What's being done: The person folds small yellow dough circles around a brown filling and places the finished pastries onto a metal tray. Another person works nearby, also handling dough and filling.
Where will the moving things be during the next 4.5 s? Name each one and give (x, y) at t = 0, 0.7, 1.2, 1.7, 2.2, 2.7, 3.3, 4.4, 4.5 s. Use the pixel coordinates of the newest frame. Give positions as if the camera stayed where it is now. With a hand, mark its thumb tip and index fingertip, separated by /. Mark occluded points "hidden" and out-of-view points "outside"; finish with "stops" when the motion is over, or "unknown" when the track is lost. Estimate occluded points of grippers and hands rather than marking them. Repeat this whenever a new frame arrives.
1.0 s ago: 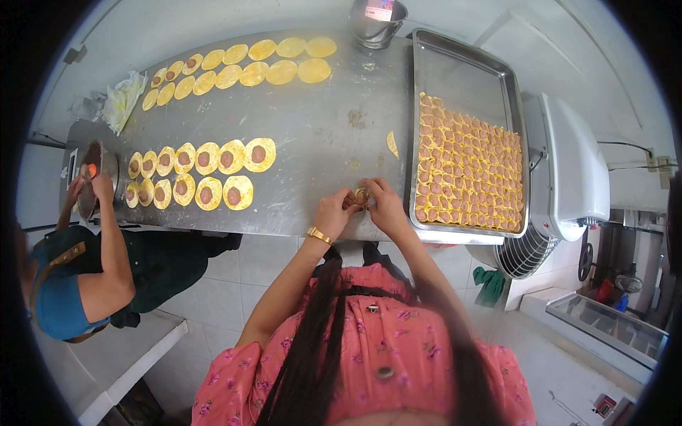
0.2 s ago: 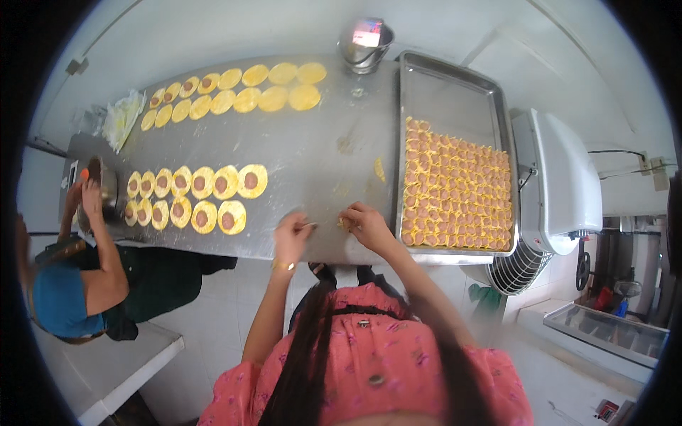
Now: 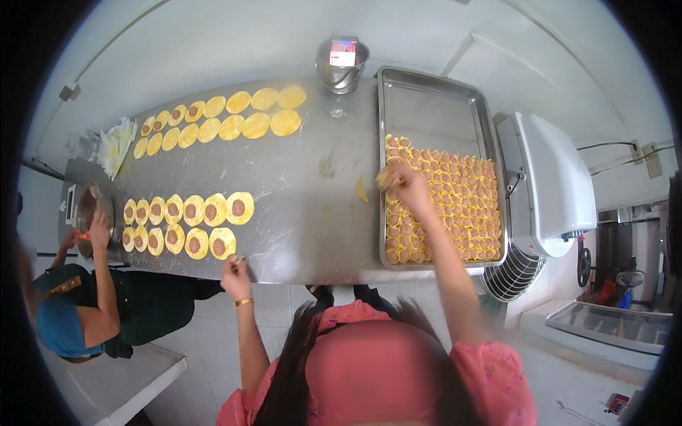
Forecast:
folded yellow dumpling: (384, 180) (409, 146) stops
yellow dough wrapper with brown filling: (222, 243) (219, 244) (220, 248) (255, 248) (305, 242) (312, 246) (321, 250) (321, 257) (321, 256)
left hand: (241, 260)/(235, 258) (223, 257)/(217, 262) (218, 260)/(216, 260) (245, 256)/(244, 248) (290, 247)/(295, 237) (303, 246)/(303, 242) (312, 257)/(310, 252) (325, 262)/(315, 253) (326, 261)/(316, 251)
right hand: (391, 186)/(385, 174) (414, 146)/(405, 141) (419, 145)/(406, 137) (313, 220)/(305, 212) (323, 238)/(319, 230) (324, 244)/(322, 236) (337, 251)/(332, 236) (335, 258)/(326, 247) (335, 258)/(326, 247)

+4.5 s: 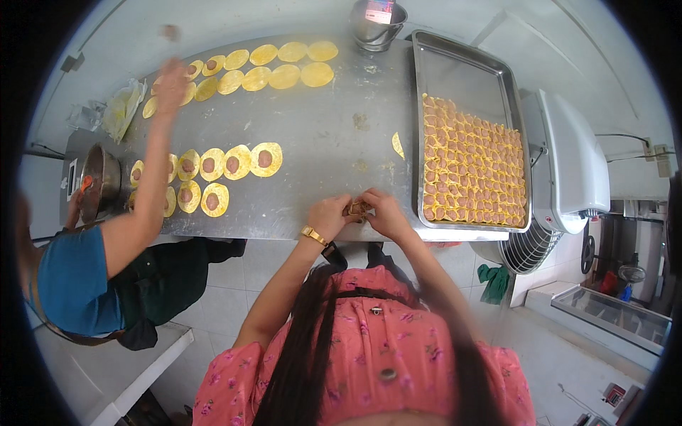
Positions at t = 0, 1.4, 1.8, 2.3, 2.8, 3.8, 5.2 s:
yellow dough wrapper with brown filling: (357, 209) (365, 201) (363, 197) (359, 200) (453, 122) (448, 107) (452, 108)
yellow dough wrapper with brown filling: (214, 199) (214, 199) (214, 199) (214, 199) (214, 196) (237, 213) (254, 204)
left hand: (357, 216)/(346, 206) (356, 206)/(355, 196) (355, 204)/(355, 193) (299, 211)/(292, 203) (216, 213)/(211, 217) (235, 226)/(232, 229) (239, 216)/(240, 207)
right hand: (367, 213)/(359, 200) (377, 205)/(373, 188) (369, 204)/(365, 189) (366, 204)/(355, 192) (455, 131)/(452, 117) (458, 113)/(443, 102) (454, 107)/(444, 99)

